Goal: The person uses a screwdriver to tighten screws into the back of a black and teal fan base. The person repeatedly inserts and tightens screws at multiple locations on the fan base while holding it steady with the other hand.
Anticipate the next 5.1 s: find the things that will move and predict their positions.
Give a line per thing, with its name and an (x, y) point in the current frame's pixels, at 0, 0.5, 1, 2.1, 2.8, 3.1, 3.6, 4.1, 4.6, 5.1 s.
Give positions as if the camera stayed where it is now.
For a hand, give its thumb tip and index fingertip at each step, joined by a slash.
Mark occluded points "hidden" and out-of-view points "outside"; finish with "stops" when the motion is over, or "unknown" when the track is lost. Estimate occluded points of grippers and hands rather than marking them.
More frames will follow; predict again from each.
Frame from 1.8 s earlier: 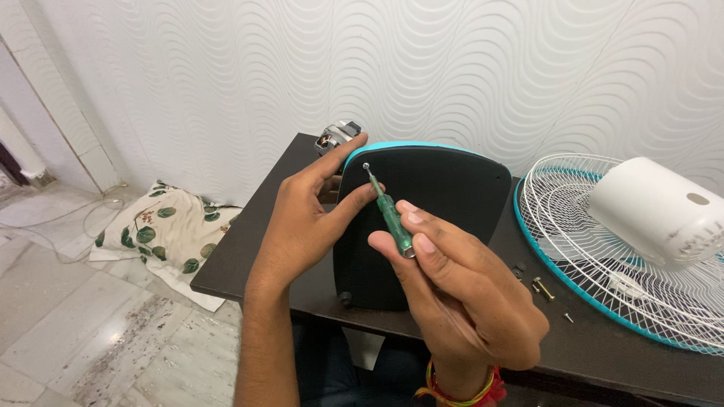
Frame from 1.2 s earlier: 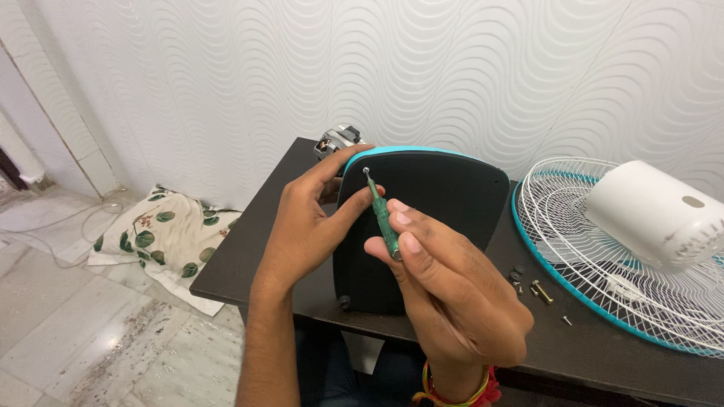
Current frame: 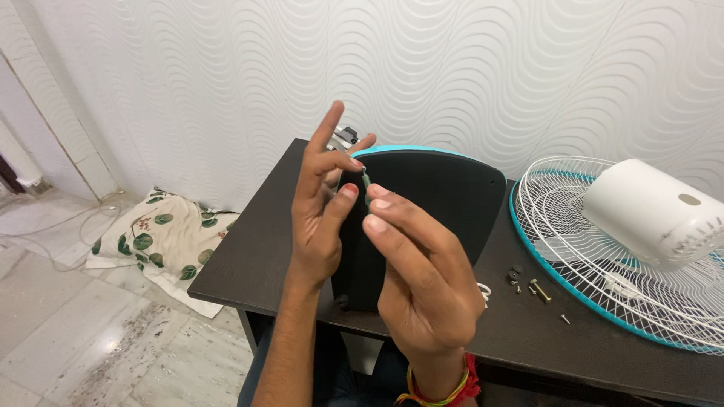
green screwdriver: (370, 199) (376, 218) (355, 214) (387, 205) (397, 206) (388, 207) (394, 204) (384, 205) (393, 205) (401, 200)
small silver screw: (364, 170) (365, 169) (340, 172) (369, 164) (370, 164) stops
left hand: (355, 188)/(359, 168) (371, 189)/(374, 181) (342, 197)/(313, 186) (392, 197)/(380, 158) (397, 200)/(384, 163) (402, 201)/(382, 156) (402, 204)/(385, 160) (403, 204)/(386, 165) (402, 200)/(385, 157) (402, 203)/(386, 164)
right hand: (382, 231)/(371, 218) (359, 250)/(368, 241) (356, 245)/(368, 245) (387, 228)/(403, 222) (396, 227)/(422, 228) (384, 228)/(398, 226) (393, 230)/(417, 222) (378, 232)/(392, 231) (382, 236)/(401, 229) (411, 232)/(432, 215)

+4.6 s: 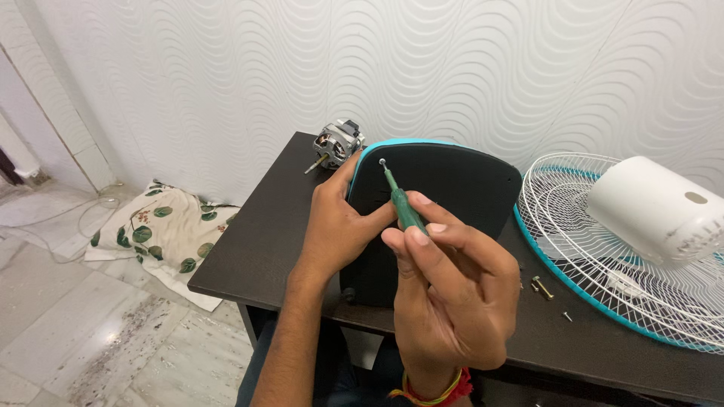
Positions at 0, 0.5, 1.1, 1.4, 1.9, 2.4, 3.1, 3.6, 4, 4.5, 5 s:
green screwdriver: (402, 203) (410, 199) (407, 198) (409, 198) (417, 201) (408, 201) (405, 203) (411, 202) (410, 203) (400, 201) (395, 206)
right hand: (389, 234)/(410, 228) (419, 231)/(441, 214) (413, 227)/(434, 214) (419, 226)/(447, 214) (431, 228)/(476, 215) (411, 224)/(434, 216) (407, 229)/(433, 227) (418, 230)/(432, 219) (424, 226)/(475, 223) (405, 232)/(426, 235) (390, 237)/(421, 239)

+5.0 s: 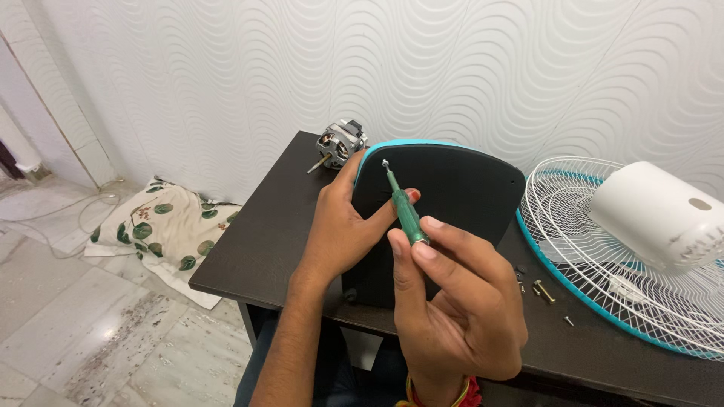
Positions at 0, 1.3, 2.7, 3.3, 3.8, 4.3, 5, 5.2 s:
left hand: (416, 201)/(399, 166) (417, 199)/(400, 162) (391, 188)/(391, 156) (375, 168)/(391, 154) (376, 171)/(389, 159) (377, 169)/(359, 132) (378, 173)/(376, 159) (376, 170)/(376, 159)
right hand: (398, 238)/(429, 241) (414, 230)/(446, 225) (418, 232)/(441, 228) (414, 231)/(436, 230) (399, 236)/(425, 235) (409, 234)/(438, 228) (404, 234)/(426, 226) (398, 233)/(422, 231)

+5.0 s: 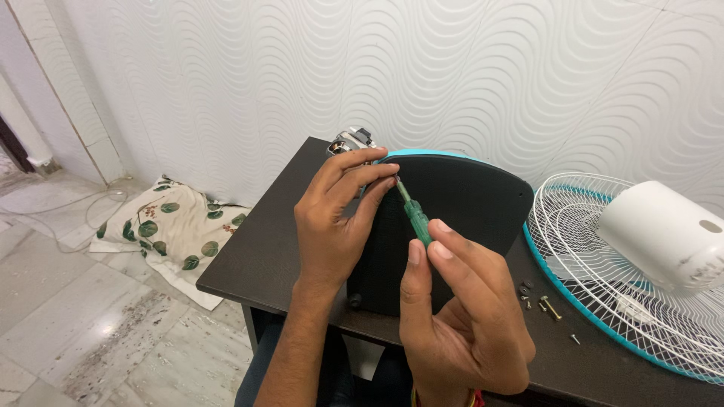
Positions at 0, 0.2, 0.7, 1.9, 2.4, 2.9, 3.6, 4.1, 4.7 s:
right hand: (418, 244)/(442, 239) (413, 243)/(438, 243) (432, 245)/(469, 236) (392, 249)/(426, 246) (411, 241)/(439, 232) (402, 241)/(433, 238) (402, 249)/(429, 246) (408, 242)/(437, 241) (410, 242)/(445, 245)

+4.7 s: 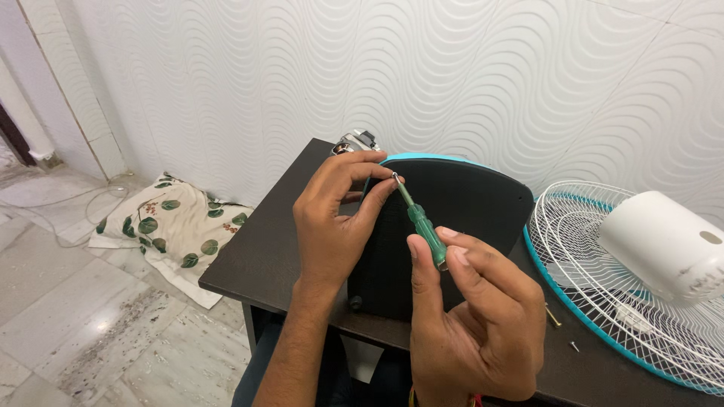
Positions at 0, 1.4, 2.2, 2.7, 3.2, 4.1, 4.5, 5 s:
green screwdriver: (420, 220) (414, 231) (490, 275) (568, 296) (660, 374) (622, 371) (637, 383) (622, 381)
small silver screw: (394, 174) (392, 178) (428, 193) (502, 237) (592, 329) (587, 338) (592, 342) (591, 345)
left hand: (394, 180)/(387, 174) (401, 178)/(389, 174) (427, 200)/(408, 144) (500, 241)/(499, 173) (610, 344)/(625, 268) (593, 399)/(570, 313) (594, 404)/(571, 317) (600, 406)/(576, 320)
right hand: (418, 246)/(453, 251) (420, 261)/(452, 254) (449, 223)/(458, 209) (508, 251)/(517, 232) (605, 339)/(603, 326) (596, 355)/(595, 343) (607, 360)/(612, 350) (603, 359)/(602, 349)

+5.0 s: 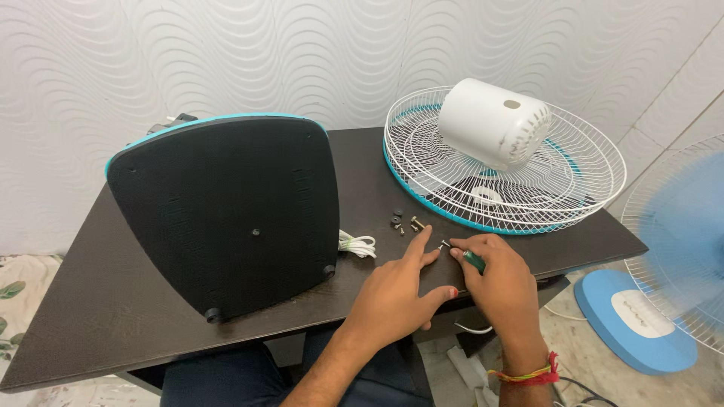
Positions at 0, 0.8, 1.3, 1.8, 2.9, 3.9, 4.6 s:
black and teal fan base: (232, 211) (232, 211) (232, 211) (232, 211) (282, 201) (316, 198) (306, 204)
green screwdriver: (474, 261) (474, 259) (476, 253) (411, 280) (356, 280) (363, 282) (340, 293)
left hand: (451, 295)/(422, 229) (446, 287)/(421, 225) (437, 255)/(440, 236) (117, 243)/(91, 229) (229, 286)/(203, 256) (295, 268)/(223, 198) (266, 242)/(227, 188)
right hand: (456, 251)/(455, 242) (453, 251)/(456, 240) (454, 239)/(451, 225) (378, 278)/(373, 272) (320, 272)/(343, 259) (331, 280)/(341, 295) (303, 292)/(309, 296)

